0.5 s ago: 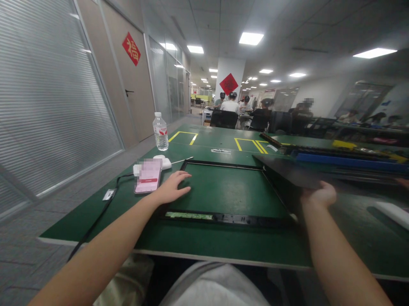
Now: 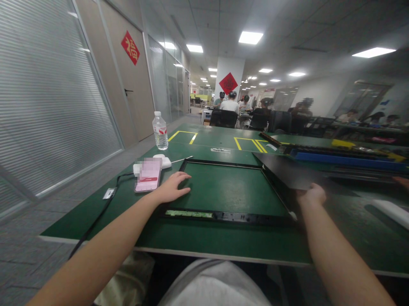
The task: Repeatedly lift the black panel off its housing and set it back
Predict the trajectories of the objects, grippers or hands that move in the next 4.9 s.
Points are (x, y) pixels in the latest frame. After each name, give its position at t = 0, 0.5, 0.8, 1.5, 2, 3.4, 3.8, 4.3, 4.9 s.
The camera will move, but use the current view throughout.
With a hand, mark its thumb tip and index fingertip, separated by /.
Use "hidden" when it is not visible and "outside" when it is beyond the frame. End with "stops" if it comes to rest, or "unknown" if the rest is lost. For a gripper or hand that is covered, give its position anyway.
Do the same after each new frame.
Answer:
flat black panel: (293, 173) (293, 173) (293, 173) (291, 173) (291, 173) (291, 173) (283, 164) (246, 165) (220, 173)
left hand: (190, 189)/(192, 179) (190, 190)/(192, 179) (190, 190)/(192, 179) (190, 191)/(192, 181) (190, 191)/(192, 183) (188, 187)/(190, 182) (188, 178)/(189, 173) (165, 156)/(180, 160) (165, 162)/(173, 152)

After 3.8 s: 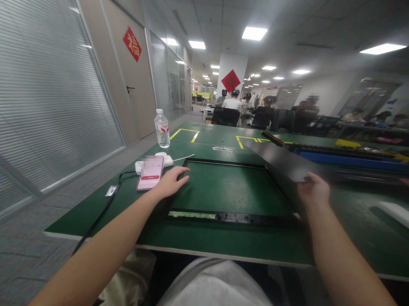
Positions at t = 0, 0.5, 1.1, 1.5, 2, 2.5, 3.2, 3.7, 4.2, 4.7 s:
flat black panel: (286, 164) (248, 164) (222, 172) (216, 172) (220, 175) (223, 179) (226, 182) stops
left hand: (189, 177)/(191, 172) (166, 154)/(182, 159) (167, 160)/(175, 151) (169, 161)/(176, 149) (174, 167)/(177, 158) (180, 172)/(181, 162) (185, 174)/(186, 165) (185, 176)/(189, 167) stops
right hand: (306, 174)/(310, 172) (301, 174)/(299, 168) (276, 181)/(270, 177) (275, 181)/(270, 177) (279, 180)/(278, 177) (280, 179)/(280, 179) (282, 181)/(281, 181) (281, 183)/(280, 182) stops

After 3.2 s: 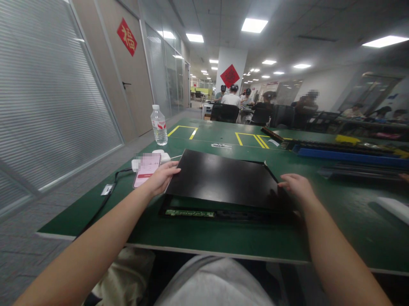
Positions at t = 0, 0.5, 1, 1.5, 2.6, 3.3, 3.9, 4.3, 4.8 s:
left hand: (183, 172)/(184, 163) (183, 173)/(187, 165) (184, 175)/(188, 164) (184, 175)/(189, 164) (185, 175)/(188, 165) (184, 175)/(186, 167) (184, 176)/(184, 167) (186, 173)/(186, 164) (187, 176)/(186, 171)

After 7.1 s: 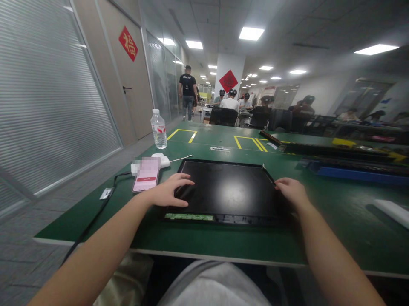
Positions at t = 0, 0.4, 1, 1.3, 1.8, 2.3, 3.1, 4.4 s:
left hand: (186, 206)/(194, 185) (179, 213)/(194, 187) (178, 214)/(196, 186) (177, 211)/(196, 187) (184, 196)/(189, 183) (180, 183)/(181, 177) (176, 182)/(182, 178) (184, 175)/(180, 166)
right hand: (278, 185)/(274, 184) (277, 185)/(273, 184) (267, 189)/(261, 185) (267, 190)/(260, 185) (269, 186)/(265, 182) (273, 190)/(268, 187) (278, 193)/(269, 187) (275, 189)/(270, 188)

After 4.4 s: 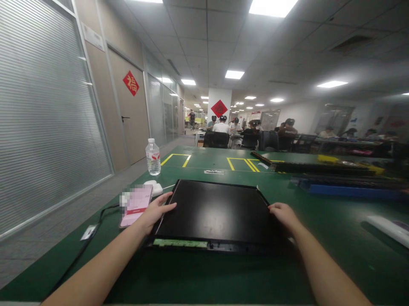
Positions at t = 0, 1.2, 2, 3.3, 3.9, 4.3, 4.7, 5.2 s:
flat black panel: (217, 210) (217, 210) (218, 203) hidden hidden (285, 192) (280, 194) (279, 193)
left hand: (177, 202)/(173, 193) (178, 203)/(176, 189) (175, 199)/(175, 183) (177, 211)/(179, 200) (176, 213)/(179, 203) (175, 215)/(179, 206) (175, 215)/(180, 207) (174, 215)/(177, 201)
right hand: (272, 211)/(267, 210) (272, 210)/(267, 210) (268, 203)/(266, 202) unknown

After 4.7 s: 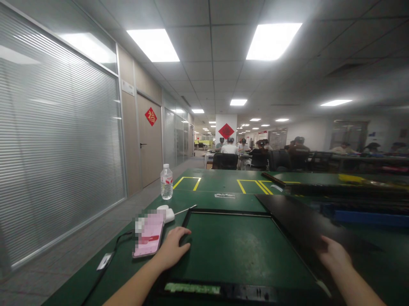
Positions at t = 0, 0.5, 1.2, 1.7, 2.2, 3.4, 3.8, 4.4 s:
flat black panel: (302, 221) (301, 220) (299, 220) (300, 220) (299, 218) (264, 210) (249, 222) (226, 226)
left hand: (187, 245)/(192, 235) (186, 245)/(189, 229) (187, 241)/(188, 226) (182, 232)/(184, 227) (183, 232)/(186, 226) (188, 218)/(191, 217) (181, 213)/(192, 212) (181, 218)/(185, 210)

